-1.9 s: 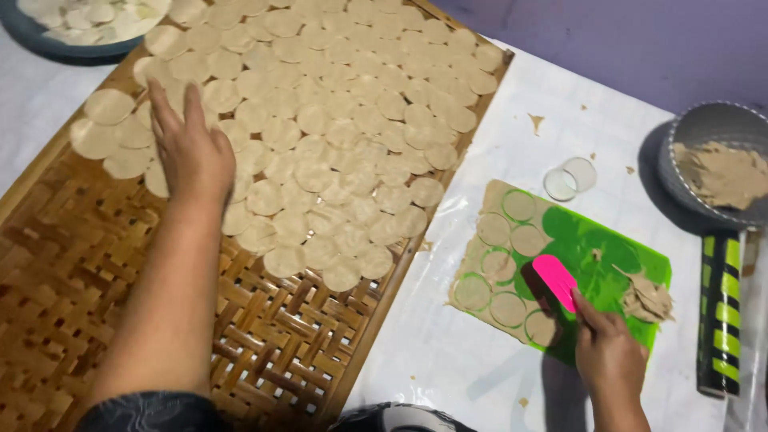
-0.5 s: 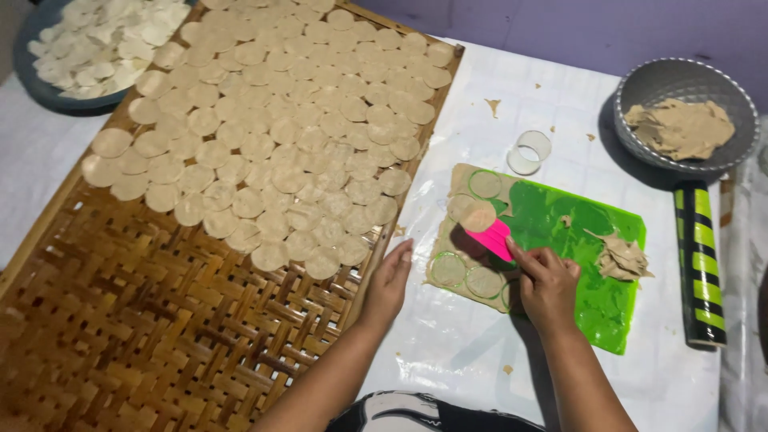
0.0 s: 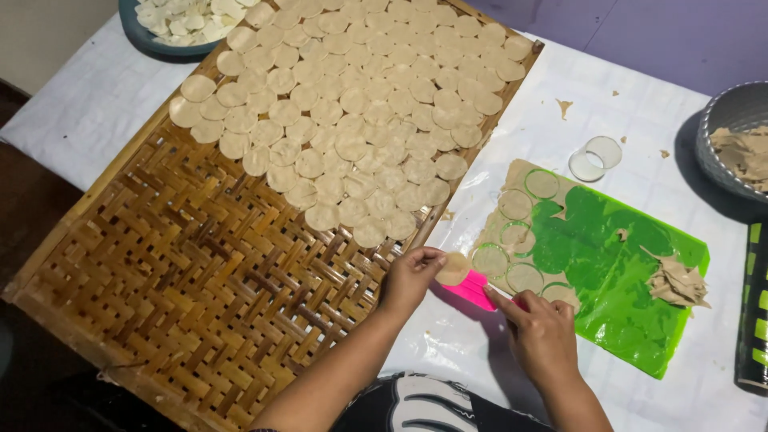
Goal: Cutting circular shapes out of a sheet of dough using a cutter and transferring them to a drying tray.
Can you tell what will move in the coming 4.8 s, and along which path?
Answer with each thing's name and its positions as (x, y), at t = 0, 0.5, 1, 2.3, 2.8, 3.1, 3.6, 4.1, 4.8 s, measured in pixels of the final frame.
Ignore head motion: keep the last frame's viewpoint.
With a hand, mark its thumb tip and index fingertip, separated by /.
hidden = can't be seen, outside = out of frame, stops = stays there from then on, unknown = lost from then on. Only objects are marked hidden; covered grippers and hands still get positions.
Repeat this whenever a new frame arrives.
pink spatula: (470, 287) (493, 298) (505, 300) (503, 289) (610, 229) (618, 241) (556, 271) (567, 221) (572, 189)
round dough disc: (452, 269) (397, 263) (386, 248) stops
small dough scrap: (559, 214) (559, 214) (559, 214) (559, 214) (559, 214) (559, 214) (559, 214) (558, 209) (571, 177)
left hand: (441, 260)/(442, 257) (389, 254)/(390, 246) (379, 241)/(377, 232) (454, 293)/(459, 289) stops
right hand: (507, 321)/(488, 293) (531, 336)/(513, 307) (543, 340)/(525, 309) (538, 310)/(539, 301) (618, 266)/(622, 259) (618, 276)/(643, 251) (584, 288)/(580, 273) (578, 247)/(585, 232) (575, 218)/(582, 204)

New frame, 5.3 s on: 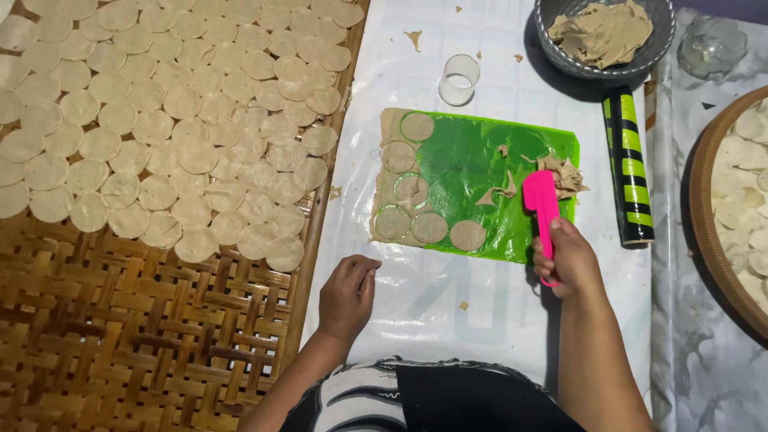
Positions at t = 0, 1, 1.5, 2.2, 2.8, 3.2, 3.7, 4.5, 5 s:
pink spatula: (541, 198) (537, 219) (501, 243) (440, 268) (429, 269) (441, 268) (474, 249) (450, 237) (409, 264)
round dough disc: (468, 235) (468, 235) (468, 235) (413, 269) (320, 266) (316, 201) (300, 207) stops
round dough disc: (428, 227) (428, 227) (428, 227) (428, 227) (428, 227) (428, 227) (428, 227) (425, 236) (382, 270)
left hand: (372, 271)/(376, 265) (371, 273)/(376, 267) (369, 273)/(374, 266) (377, 263)/(388, 254) (326, 261)/(325, 256) (309, 200)/(309, 193) (285, 209)/(274, 196) (375, 283)/(372, 268) (356, 252)/(379, 251)
right hand: (551, 223)/(540, 223) (560, 261)/(557, 239) (516, 270)/(521, 247) (469, 287)/(456, 261) (455, 293)/(449, 266) (466, 291)/(463, 265) (494, 275)/(495, 253) (468, 258)/(468, 235) (444, 283)/(428, 257)

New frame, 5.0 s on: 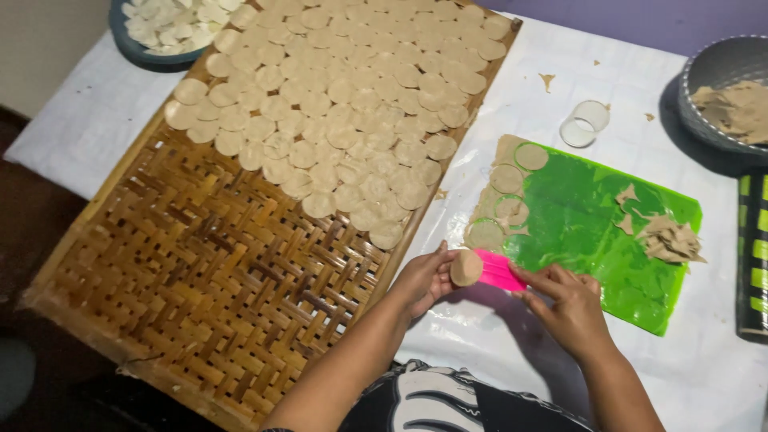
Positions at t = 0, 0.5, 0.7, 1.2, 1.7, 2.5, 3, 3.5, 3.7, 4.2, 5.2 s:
pink spatula: (493, 270) (491, 274) (501, 270) (516, 274) (513, 273) (551, 251) (556, 221) (566, 242) (573, 242) (560, 229) (536, 251)
round dough disc: (466, 268) (437, 276) (386, 262) (379, 263) (380, 255) (373, 248) stops
left hand: (445, 246)/(465, 253) (441, 265)/(441, 260) (395, 262)/(399, 252) (376, 266)/(380, 239) (365, 248)/(365, 222) (431, 272)/(439, 256) (475, 245)/(477, 227) (532, 206)/(521, 193) (510, 192)/(507, 187) (457, 185)/(457, 180) (464, 184)/(466, 174)
right hand: (524, 298)/(514, 268) (517, 303)/(514, 277) (527, 302)/(526, 274) (540, 303)/(541, 278) (535, 302)/(536, 277) (563, 276)/(571, 257) (564, 251)/(576, 232) (574, 270)/(588, 252) (579, 272)/(594, 254) (569, 258)/(578, 237) (547, 277)/(555, 255)

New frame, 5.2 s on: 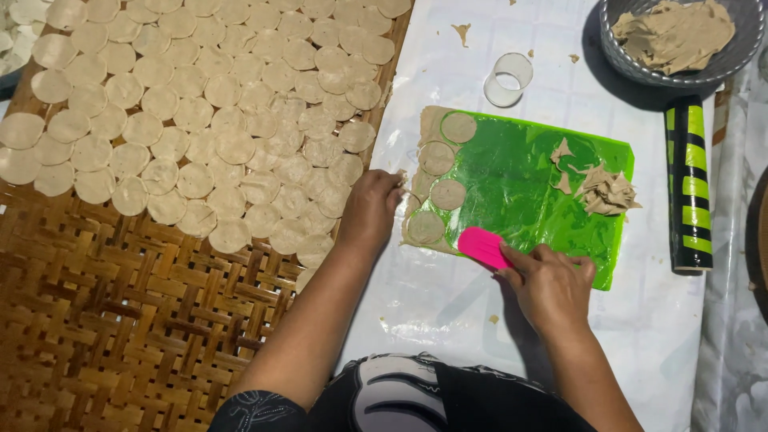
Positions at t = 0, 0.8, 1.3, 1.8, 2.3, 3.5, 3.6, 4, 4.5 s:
pink spatula: (484, 247) (443, 260) (437, 284) (462, 270) (481, 222) (426, 261) (421, 263) (430, 264) (475, 226)
round dough disc: (448, 194) (448, 194) (448, 194) (448, 194) (448, 194) (401, 257) (391, 261) (300, 265) (285, 268)
ragged strip of dough trimmings: (409, 210) (404, 209) (405, 212) (413, 197) (418, 191) stops
left hand: (397, 189)/(397, 177) (416, 251)/(401, 218) (413, 246)/(407, 225) (403, 196)/(401, 188) (404, 185)/(414, 166) (390, 252)/(392, 249) (383, 259)/(381, 254) (293, 273)/(291, 264) (268, 271)/(256, 252)
right hand: (499, 274)/(503, 248) (465, 286)/(464, 256) (466, 303)/(459, 281) (485, 293)/(484, 268) (495, 249)/(501, 227) (456, 283)/(444, 256) (452, 286)/(444, 261) (460, 289)/(455, 264) (495, 253)/(499, 229)

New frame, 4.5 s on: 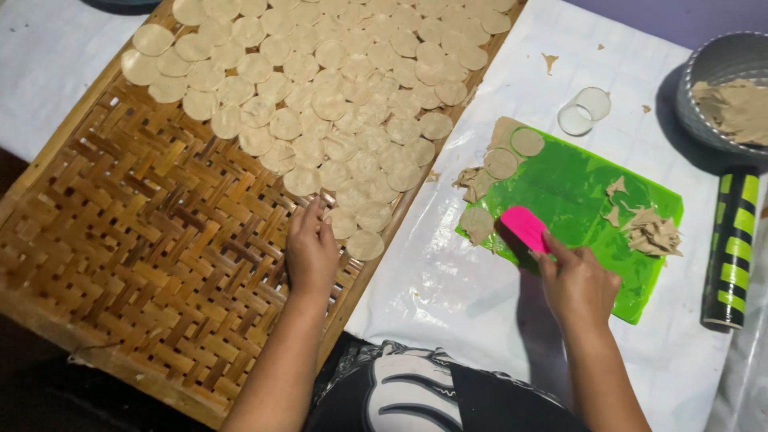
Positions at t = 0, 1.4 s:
pink spatula: (524, 228) (458, 213)
round dough disc: (527, 142) (430, 209)
left hand: (330, 218)/(323, 199) (392, 216)/(405, 211)
right hand: (538, 256)/(547, 236) (485, 237)/(479, 210)

